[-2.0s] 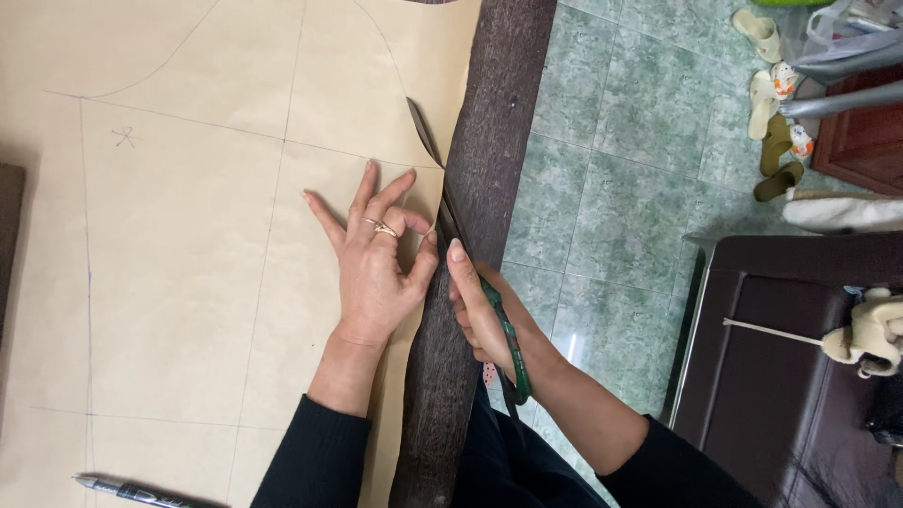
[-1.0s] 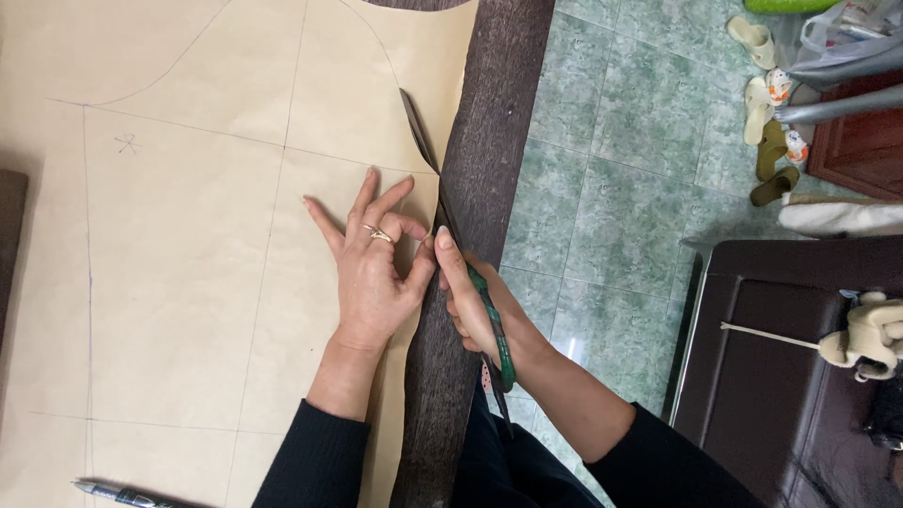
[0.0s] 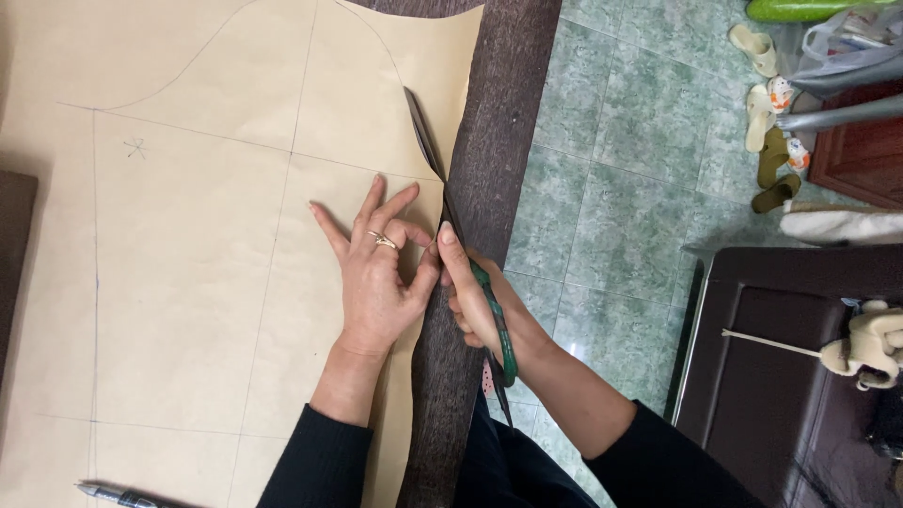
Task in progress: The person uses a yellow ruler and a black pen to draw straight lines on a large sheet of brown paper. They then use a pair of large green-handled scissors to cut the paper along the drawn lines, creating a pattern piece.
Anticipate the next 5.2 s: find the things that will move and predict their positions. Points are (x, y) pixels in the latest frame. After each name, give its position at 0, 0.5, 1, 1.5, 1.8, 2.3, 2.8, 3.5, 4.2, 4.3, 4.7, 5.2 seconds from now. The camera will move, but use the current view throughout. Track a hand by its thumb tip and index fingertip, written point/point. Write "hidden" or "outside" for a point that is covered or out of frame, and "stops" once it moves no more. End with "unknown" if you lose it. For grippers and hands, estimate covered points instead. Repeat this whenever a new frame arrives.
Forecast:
large green-handled scissors: (459, 246) (457, 237) (460, 233) (458, 217) (458, 217) (463, 205) (465, 203) (463, 189) (466, 186) (467, 185) (470, 170) (472, 167)
left hand: (436, 251)/(429, 249) (436, 248)/(429, 248) (437, 248)/(429, 247) (437, 248)/(429, 247) (438, 247)/(429, 246) (438, 248)/(428, 247) (440, 244)/(428, 245) (357, 97)/(345, 53) stops
right hand: (446, 234)/(435, 282) (439, 220)/(427, 269) (442, 219)/(435, 270) (441, 198)/(433, 251) (442, 199)/(434, 252) (446, 185)/(445, 241) (453, 180)/(448, 235) (443, 159)/(460, 223) (442, 155)/(466, 218) (444, 157)/(462, 219) (449, 151)/(452, 202) (455, 152)/(458, 203)

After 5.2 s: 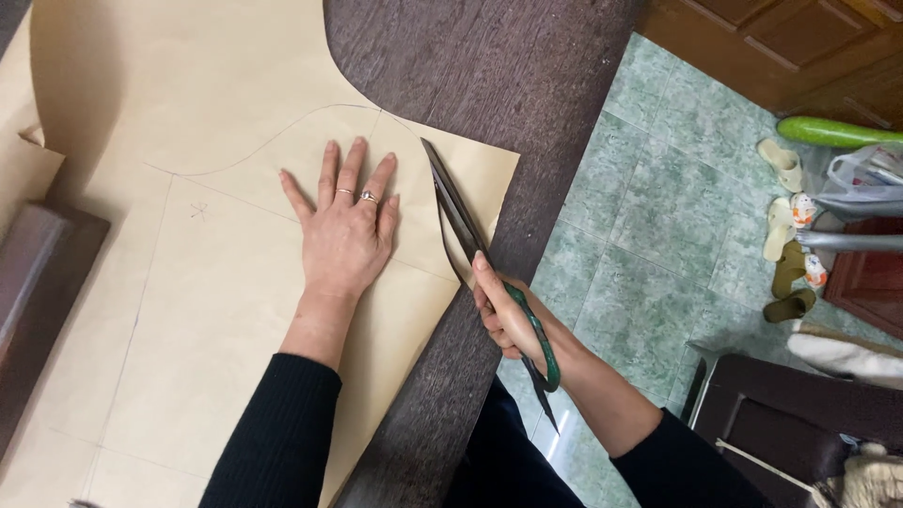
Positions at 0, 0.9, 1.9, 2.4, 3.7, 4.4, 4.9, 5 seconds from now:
large green-handled scissors: (488, 274) (493, 270) (499, 253) (504, 246) (512, 224) (510, 212) (516, 201) (512, 199)
right hand: (475, 259)/(470, 301) (484, 257)/(476, 300) (500, 248)/(491, 290) (493, 242)/(493, 282) (503, 220)/(510, 264) (494, 209)/(501, 245) (499, 201)/(512, 237) (495, 200)/(508, 234)

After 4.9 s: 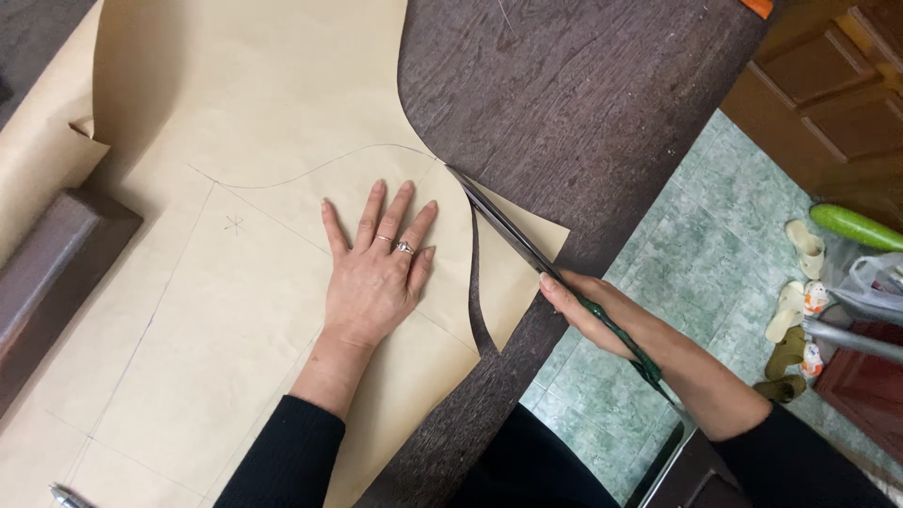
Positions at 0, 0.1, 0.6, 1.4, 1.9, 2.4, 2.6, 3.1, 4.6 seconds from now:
large green-handled scissors: (556, 279) (553, 275) (554, 270) (561, 263) (557, 243) (558, 241) (563, 235) (556, 217) (550, 194)
left hand: (431, 250)/(437, 204) (431, 250)/(437, 204) (432, 251)/(436, 204) (433, 249)/(437, 202) (432, 249)/(434, 201) (431, 251)/(433, 202) (429, 251)/(427, 199) (432, 252)/(423, 199) (426, 255)/(417, 199)
right hand: (541, 278)/(543, 311) (536, 274)/(539, 306) (544, 271)/(544, 305) (555, 257)/(566, 298) (541, 237)/(555, 277) (541, 246)/(546, 270) (552, 232)/(569, 268) (551, 219)/(568, 256) (533, 202)/(550, 228)

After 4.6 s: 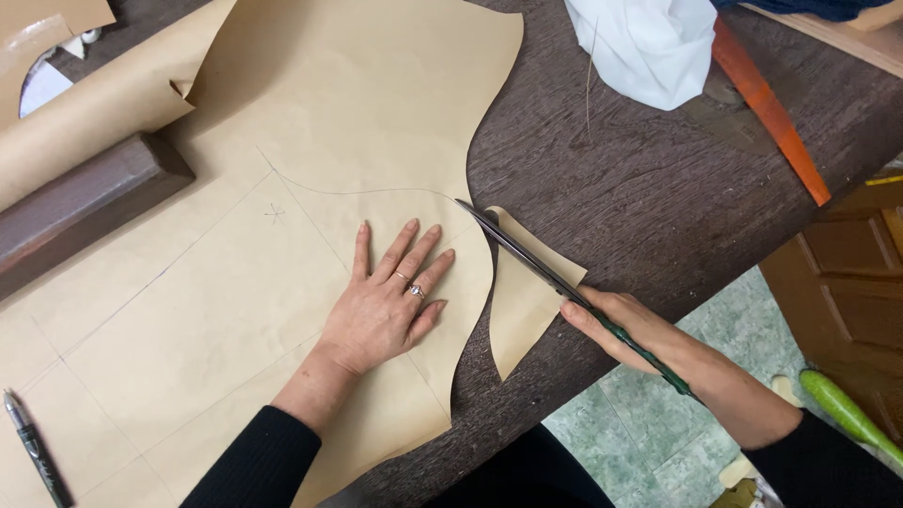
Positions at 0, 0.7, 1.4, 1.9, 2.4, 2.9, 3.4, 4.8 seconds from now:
large green-handled scissors: (576, 296) (575, 286) (576, 283) (566, 295) (563, 310) (561, 308) (563, 307) (573, 286)
right hand: (559, 299)/(564, 324) (570, 287)/(575, 317) (562, 281)/(568, 316) (569, 301)/(573, 337) (551, 314)/(548, 341) (546, 311)/(542, 316) (554, 310)/(543, 324) (559, 290)/(575, 313)

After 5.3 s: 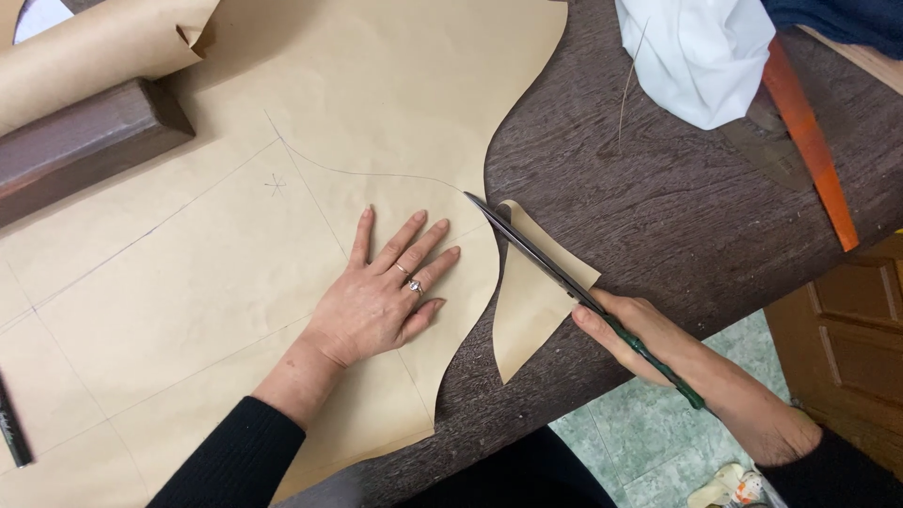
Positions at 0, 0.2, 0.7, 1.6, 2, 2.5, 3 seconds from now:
large green-handled scissors: (583, 298) (583, 295) (583, 289) (584, 271) (586, 258) (582, 248) (581, 246)
right hand: (572, 299)/(578, 324) (571, 294)/(572, 319) (566, 289)/(561, 308) (579, 286)/(566, 295) (580, 275)/(562, 284) (577, 264)/(541, 248) (576, 261)/(547, 256)

